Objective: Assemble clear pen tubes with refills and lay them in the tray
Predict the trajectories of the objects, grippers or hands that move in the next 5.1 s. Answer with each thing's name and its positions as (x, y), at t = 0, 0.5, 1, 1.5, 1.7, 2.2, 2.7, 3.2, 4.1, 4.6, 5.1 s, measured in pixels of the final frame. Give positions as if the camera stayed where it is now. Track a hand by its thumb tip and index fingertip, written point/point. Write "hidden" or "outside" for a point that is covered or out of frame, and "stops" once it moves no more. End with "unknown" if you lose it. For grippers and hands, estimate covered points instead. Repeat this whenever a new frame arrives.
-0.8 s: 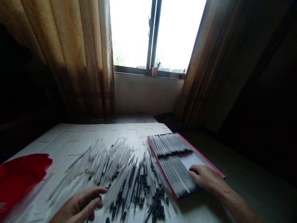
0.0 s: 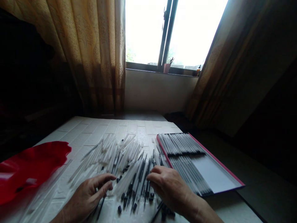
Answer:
clear pen tube: hidden hidden (127, 172) (139, 166) (149, 162) (140, 172) (137, 178) (134, 183) (128, 193) (137, 176) (136, 178)
black ink refill: hidden hidden hidden (100, 207) (100, 207) (104, 193) (110, 181) (116, 182) (124, 193) hidden hidden
left hand: (112, 183)/(115, 181) (110, 183)/(115, 181) (107, 181)/(113, 179) (107, 182)/(110, 183) (105, 187)/(100, 196) (97, 200)/(97, 206) (105, 186)/(111, 185) (105, 187)/(112, 184) (74, 190)/(97, 162) (114, 210)/(118, 209) (118, 205)/(121, 211)
right hand: (154, 180)/(152, 186) (139, 185)/(139, 192) (128, 182)/(127, 185) (139, 168)/(136, 167) (149, 166)/(147, 165) (141, 176)/(138, 176) (139, 181)/(131, 178) (136, 183)/(129, 180) (130, 194)/(122, 193) (140, 181)/(136, 182) (138, 182)/(134, 184)

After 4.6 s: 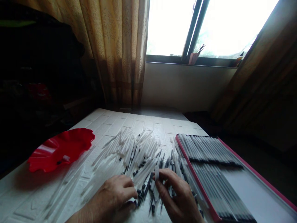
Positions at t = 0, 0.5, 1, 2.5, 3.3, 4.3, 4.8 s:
clear pen tube: (157, 175) (155, 177) (145, 188) (146, 188) (148, 184) (147, 189) (148, 189)
small black pen cap: hidden (139, 193) (135, 173) (134, 181) (135, 174) (135, 182) (136, 181)
left hand: (130, 202)/(135, 202) (134, 198)/(136, 204) (131, 178)/(134, 175) (135, 181)/(135, 181) (135, 172)/(132, 176) (137, 185)/(139, 183) (135, 184)/(141, 179)
right hand: (159, 182)/(155, 181) (157, 182)/(153, 183) (150, 192)/(143, 189) (152, 191)/(140, 184) (155, 188)/(144, 180) (152, 192)/(141, 185) (151, 191)/(140, 184)

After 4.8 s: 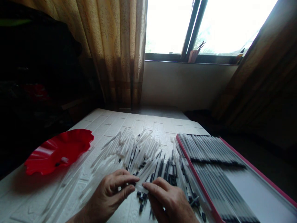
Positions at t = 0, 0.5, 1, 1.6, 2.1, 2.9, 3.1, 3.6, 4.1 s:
left hand: (135, 187)/(141, 182) (134, 186)/(136, 186) (133, 185)/(136, 184) (133, 185)/(136, 184) (133, 186)/(137, 185) (132, 186)/(137, 185) (133, 186)/(137, 185) (134, 187)/(138, 186) (133, 188)/(140, 190)
right hand: (151, 193)/(140, 186) (153, 193)/(148, 192) (151, 193)/(149, 190) (152, 191)/(150, 191) (151, 191)/(150, 189) (150, 191)/(146, 186) (152, 193)/(149, 189) (152, 194)/(149, 191) (150, 193)/(148, 197)

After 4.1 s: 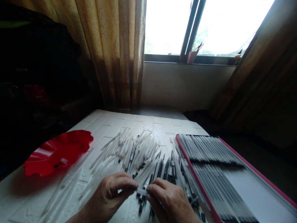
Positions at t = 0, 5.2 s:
clear pen tube: (147, 194) (244, 190)
right hand: (150, 194)/(148, 198) (234, 180)/(228, 180)

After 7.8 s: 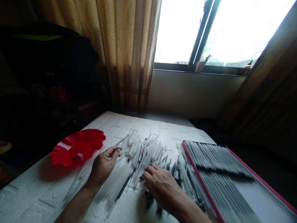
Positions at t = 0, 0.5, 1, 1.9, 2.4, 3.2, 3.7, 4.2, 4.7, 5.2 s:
clear pen tube: (142, 177) (167, 169) (161, 172) (173, 164) (166, 167) (145, 184) (160, 167) (150, 177) (155, 184) (156, 183)
black ink refill: (124, 185) (124, 185) (131, 177) (140, 173) (149, 176) (149, 182) (162, 165) (156, 173) hidden hidden
left hand: (119, 150)/(121, 150) (128, 184)/(129, 182) (127, 185)/(126, 187) (135, 179)/(134, 185) (139, 181)/(139, 187) (136, 165)/(139, 167) (126, 161)/(131, 155) (142, 173)/(142, 171) (143, 190)/(144, 191) (139, 189)/(143, 192)
right hand: (148, 181)/(146, 183) (167, 171)/(163, 169) (162, 176)/(158, 175) (171, 163)/(168, 166) (170, 163)/(168, 164) (149, 183)/(147, 181) (165, 168)/(164, 169) (161, 172)/(155, 170) (153, 186)/(147, 189) (156, 185)/(149, 186)

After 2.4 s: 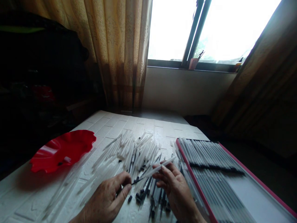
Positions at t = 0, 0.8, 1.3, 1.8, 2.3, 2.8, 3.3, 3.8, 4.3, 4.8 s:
clear pen tube: (157, 168) (134, 188) (151, 169) (140, 180) (145, 187) (147, 185) (145, 189) (145, 192) (146, 192) (146, 190)
black ink refill: (135, 181) (132, 190) (149, 169) (140, 179) hidden hidden hidden hidden hidden hidden
small black pen cap: (130, 199) (130, 199) (130, 199) (130, 199) (131, 195) (133, 191) (133, 184) stops
left hand: (129, 184)/(129, 191) (124, 168)/(129, 170) (112, 166)/(120, 157) (130, 177)/(132, 174) (133, 194)/(134, 195) (130, 193)/(134, 195) (132, 187)/(132, 189) (132, 187)/(134, 188) stops
right hand: (160, 164)/(160, 165) (138, 187)/(137, 184) (156, 170)/(156, 170) (151, 174)/(146, 172) (143, 190)/(137, 193) (146, 188)/(140, 190) (145, 192)/(138, 192) (145, 193)/(137, 194) (149, 198)/(147, 198) (148, 195)/(144, 191)

